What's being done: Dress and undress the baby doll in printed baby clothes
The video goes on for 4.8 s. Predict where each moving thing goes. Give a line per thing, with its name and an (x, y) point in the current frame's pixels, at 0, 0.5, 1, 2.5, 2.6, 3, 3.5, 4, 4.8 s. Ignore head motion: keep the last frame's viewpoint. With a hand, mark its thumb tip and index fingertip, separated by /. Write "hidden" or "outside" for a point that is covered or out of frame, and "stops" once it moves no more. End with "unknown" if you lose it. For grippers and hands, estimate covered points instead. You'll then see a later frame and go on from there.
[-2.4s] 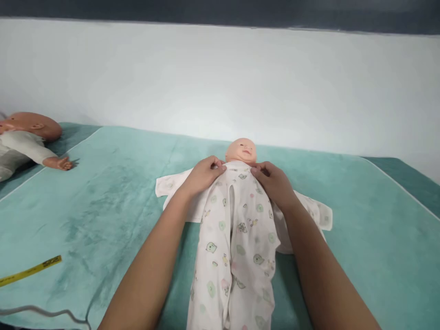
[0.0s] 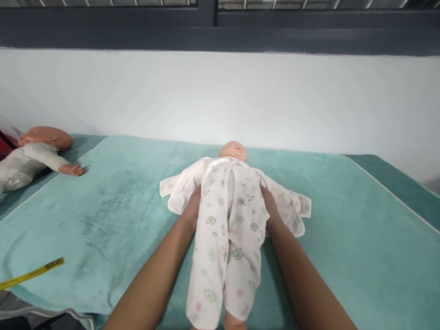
baby doll: (230, 197) (230, 198) (228, 202) (227, 209) (228, 208) (230, 214) stops
printed baby shirt: (237, 167) (238, 168) (233, 170) (237, 184) (237, 182) (239, 187) (236, 191) (232, 208) (233, 211)
printed baby pants: (228, 237) (228, 233) (227, 231) (225, 232) (225, 233) (226, 239) (226, 239) (226, 239) (226, 269)
left hand: (216, 187)/(219, 186) (219, 189)/(219, 188) (209, 207)/(214, 196) (211, 224)/(209, 226) (210, 227)/(208, 228) (187, 241)/(193, 240) (174, 195)/(174, 200) (227, 275)/(228, 275) outside
right hand: (249, 193)/(244, 189) (250, 195)/(245, 191) (255, 209)/(254, 195) (241, 241)/(231, 234) (245, 242)/(235, 235) (278, 262)/(260, 259) (286, 215)/(290, 218) (263, 250)/(255, 254) outside

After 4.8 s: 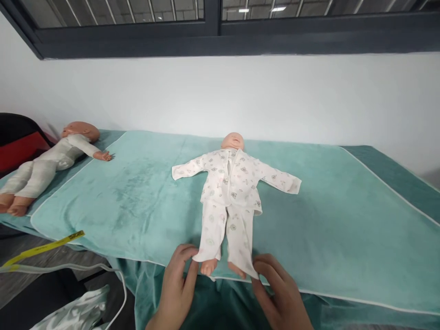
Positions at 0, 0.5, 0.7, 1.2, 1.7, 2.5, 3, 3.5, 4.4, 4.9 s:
left hand: (195, 260)/(200, 256) (200, 278)/(208, 274) (201, 271)/(207, 275) (222, 154)/(224, 154) (236, 140)/(235, 144) (232, 143)/(232, 145) (230, 143)/(230, 143) (233, 146)/(232, 144) (230, 148)/(237, 148) (231, 148)/(235, 150)
right hand: (255, 276)/(249, 276) (250, 287)/(243, 287) (253, 273)/(253, 280) (235, 152)/(240, 158) (236, 142)/(237, 150) (234, 143)/(234, 149) (233, 148)/(232, 147) (233, 150)/(231, 148) unknown

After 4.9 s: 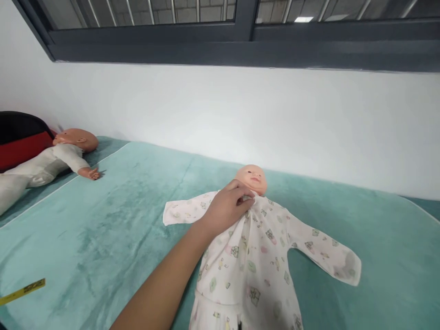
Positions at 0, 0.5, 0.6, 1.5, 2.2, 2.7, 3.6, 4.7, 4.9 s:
left hand: (253, 201)/(257, 202) (251, 200)/(251, 204) (251, 197)/(251, 201) (250, 199)/(256, 195) (251, 210)/(250, 213) (252, 217)/(244, 222) (255, 218)/(243, 223) (243, 246)/(244, 247) (246, 253)/(249, 253)

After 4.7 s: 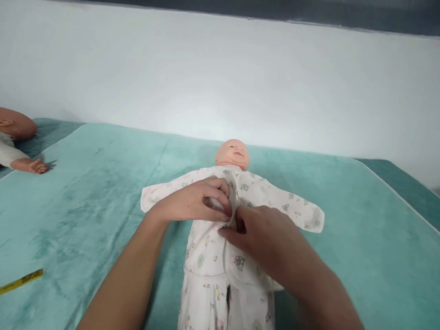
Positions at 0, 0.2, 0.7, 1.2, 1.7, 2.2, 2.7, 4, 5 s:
printed baby shirt: (231, 224) (232, 227) (231, 226) (232, 226) (232, 226) (231, 225) (232, 227) (241, 249) (241, 249)
printed baby pants: (225, 305) (225, 305) (225, 305) (225, 305) (225, 305) (225, 305) (225, 305) outside outside
left hand: (229, 218)/(230, 219) (231, 225)/(235, 223) (241, 227)/(235, 222) (240, 225)/(238, 218) (238, 220)/(237, 217) (234, 220)/(233, 215) (236, 212)/(234, 209) outside outside
right hand: (231, 228)/(247, 239) (240, 231)/(248, 241) (243, 220)/(252, 231) (241, 219)/(247, 231) (238, 226)/(241, 224) (232, 225)/(242, 218) (237, 216)/(242, 215) outside outside

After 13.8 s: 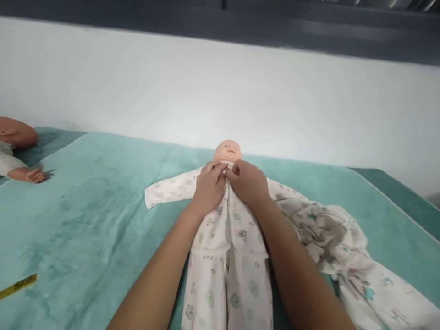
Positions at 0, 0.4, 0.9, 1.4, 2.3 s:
left hand: (221, 176)/(230, 166) (221, 177)/(231, 171) (223, 178)/(234, 171) (226, 186)/(237, 185) (225, 188)/(238, 184)
right hand: (229, 170)/(235, 178) (228, 174)/(235, 176) (246, 171)/(246, 178) (238, 189)/(244, 198) (245, 186)/(247, 184)

